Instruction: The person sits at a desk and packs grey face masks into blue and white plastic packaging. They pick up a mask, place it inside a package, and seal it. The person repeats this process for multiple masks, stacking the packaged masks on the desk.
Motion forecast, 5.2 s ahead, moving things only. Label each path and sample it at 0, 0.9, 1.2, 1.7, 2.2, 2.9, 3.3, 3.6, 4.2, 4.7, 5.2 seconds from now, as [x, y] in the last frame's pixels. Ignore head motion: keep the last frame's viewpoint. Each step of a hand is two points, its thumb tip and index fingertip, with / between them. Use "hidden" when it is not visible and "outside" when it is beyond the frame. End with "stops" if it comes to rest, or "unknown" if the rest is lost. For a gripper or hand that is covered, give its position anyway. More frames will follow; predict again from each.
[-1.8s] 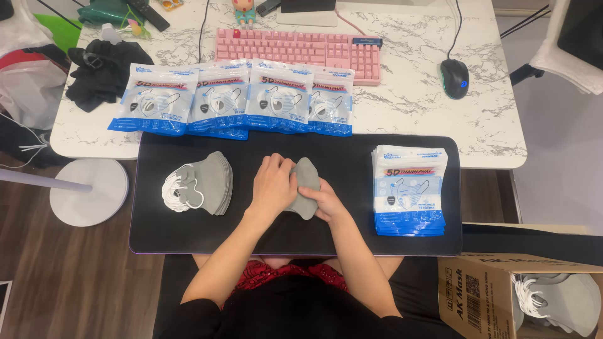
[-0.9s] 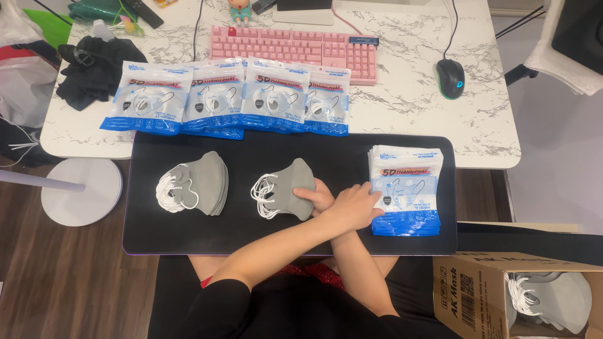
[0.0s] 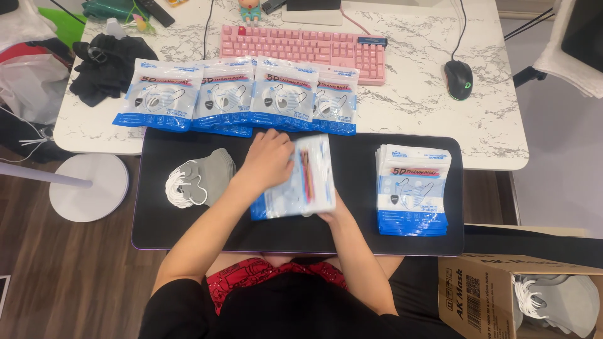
bundle of grey face masks: [303, 190] [315, 190] [319, 189] [328, 184] [324, 185] [332, 189] [334, 189] [341, 186] [321, 187] [320, 191] hidden
blue and white plastic mask package: [296, 179] [283, 164] [279, 170] [271, 166] [276, 168] [295, 157] [295, 156] [298, 163] [293, 171] [288, 166] [297, 170]
left hand: [289, 162]/[292, 156] [300, 184]/[304, 152] [303, 187]/[306, 184] [288, 184]/[299, 185] [313, 198]/[313, 172] [308, 193]/[325, 175] [309, 195]/[323, 181] [316, 200]/[330, 187] [304, 186]/[316, 174] [307, 190]/[322, 180] [314, 204]/[329, 196]
right hand: [296, 186]/[300, 181] [304, 186]/[304, 185] [315, 187]/[313, 185] [329, 186]/[329, 177] [315, 185]/[320, 180] [318, 182]/[328, 181] [316, 185]/[321, 192] [325, 183]/[328, 191] [311, 186]/[333, 166] [315, 194]/[319, 193] [320, 195]/[332, 188]

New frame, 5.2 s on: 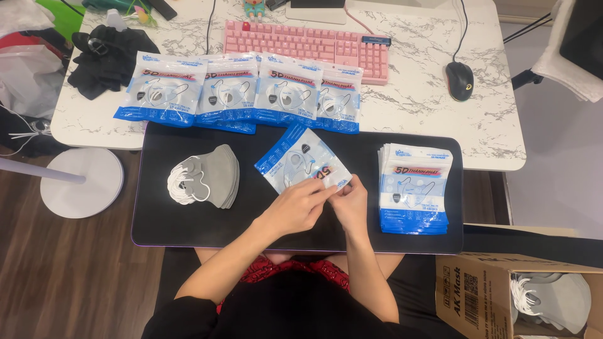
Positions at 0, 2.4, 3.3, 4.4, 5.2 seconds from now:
blue and white plastic mask package: [302, 165] [310, 193] [303, 196] [306, 202] [306, 207]
left hand: [320, 198]/[335, 191] [289, 190]/[292, 183] [281, 191]/[282, 186] [291, 197]/[293, 195] [299, 203]/[301, 199]
right hand: [324, 191]/[336, 183] outside/[362, 334] [333, 194]/[334, 196] [309, 203]/[315, 193] [306, 201]/[305, 203]

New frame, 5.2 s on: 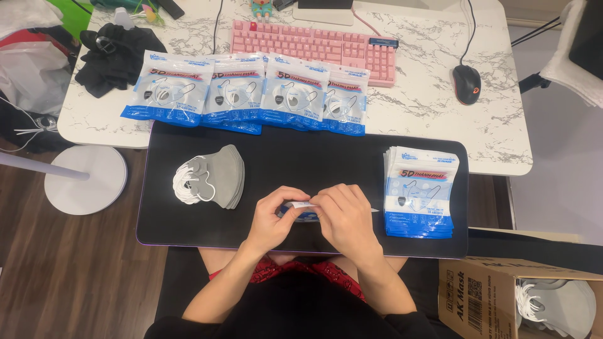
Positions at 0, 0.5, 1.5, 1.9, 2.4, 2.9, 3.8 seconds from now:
blue and white plastic mask package: [311, 209] [310, 210] [305, 203] [310, 194] [305, 162] [362, 102] [349, 101]
left hand: [304, 205]/[306, 201] [304, 203]/[305, 206] [277, 191]/[279, 193] [281, 209]/[272, 173] [293, 196]/[284, 186] [319, 235]/[313, 214] [217, 165]/[216, 154]
right hand: [312, 203]/[310, 205] [311, 202]/[309, 205] [332, 200]/[336, 201] [351, 192]/[354, 197] [309, 210]/[324, 184] [356, 119]/[364, 119] [336, 149]/[329, 154]

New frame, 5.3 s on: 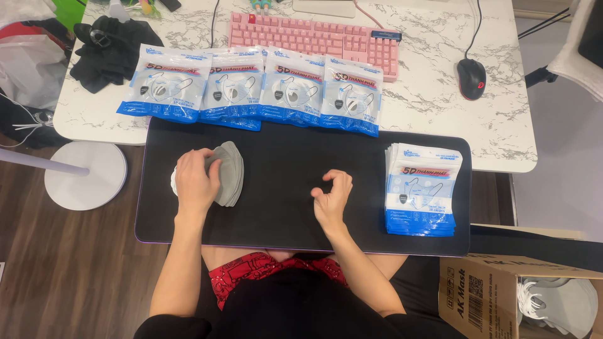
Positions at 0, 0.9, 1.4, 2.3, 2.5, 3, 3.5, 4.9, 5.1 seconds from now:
grey face mask: [223, 171] [262, 188] [312, 199] [313, 189] stops
grey face mask: hidden [225, 174] [225, 174] [225, 174] [225, 174] [225, 174] [225, 174] [225, 174] [237, 184]
left hand: [218, 161]/[211, 156] [261, 177]/[255, 156] [311, 187]/[310, 167] [214, 161]/[215, 151] [220, 164]/[217, 155] [226, 167]/[217, 154] [226, 166]/[218, 151] [228, 165]/[216, 155] [221, 163]/[215, 163]
right hand: [321, 195]/[326, 184] [343, 179]/[317, 179] [339, 188]/[312, 175] [316, 187]/[310, 170] [317, 186]/[309, 167] [319, 184]/[308, 166] [318, 178]/[308, 161] [323, 171]/[304, 156] [324, 169]/[306, 156]

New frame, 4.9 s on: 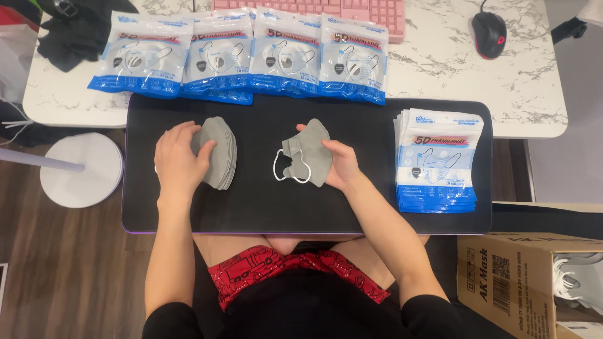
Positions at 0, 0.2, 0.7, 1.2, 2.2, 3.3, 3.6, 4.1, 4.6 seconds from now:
grey face mask: [309, 153] [308, 154] [321, 136] hidden hidden hidden hidden hidden hidden
grey face mask: [216, 152] [213, 153] [291, 162] [310, 155] [305, 146] stops
left hand: [212, 142]/[198, 131] [204, 140]/[197, 139] [285, 147]/[282, 140] [303, 139]/[307, 130] [210, 131]/[210, 119] [206, 129]/[205, 119] [206, 129]/[201, 120] [205, 128]/[202, 124] [190, 134]/[187, 138]
right hand: [320, 142]/[298, 127] [321, 140]/[300, 127] [330, 131]/[305, 129] [317, 143]/[304, 136] stops

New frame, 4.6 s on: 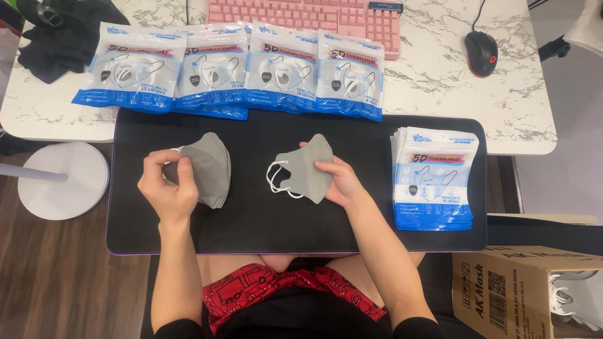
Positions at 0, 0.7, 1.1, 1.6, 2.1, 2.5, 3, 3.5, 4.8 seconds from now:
grey face mask: [204, 169] [315, 170] [316, 170] [317, 170] [306, 170] stops
grey face mask: hidden [192, 176] [192, 176] [192, 176] [192, 176] [192, 176] [192, 176] [192, 176] [216, 164]
left hand: [184, 155]/[180, 159] [305, 155]/[306, 144] [307, 153]/[308, 145] [306, 155]/[304, 148] [226, 142]/[225, 134] [206, 149]/[209, 140] [201, 151]/[199, 139] [203, 151]/[199, 139] [202, 148]/[204, 153]
right hand: [313, 160]/[301, 145] [318, 158]/[309, 154] [315, 161]/[305, 153] [313, 166]/[308, 155] [308, 162]/[304, 150] stops

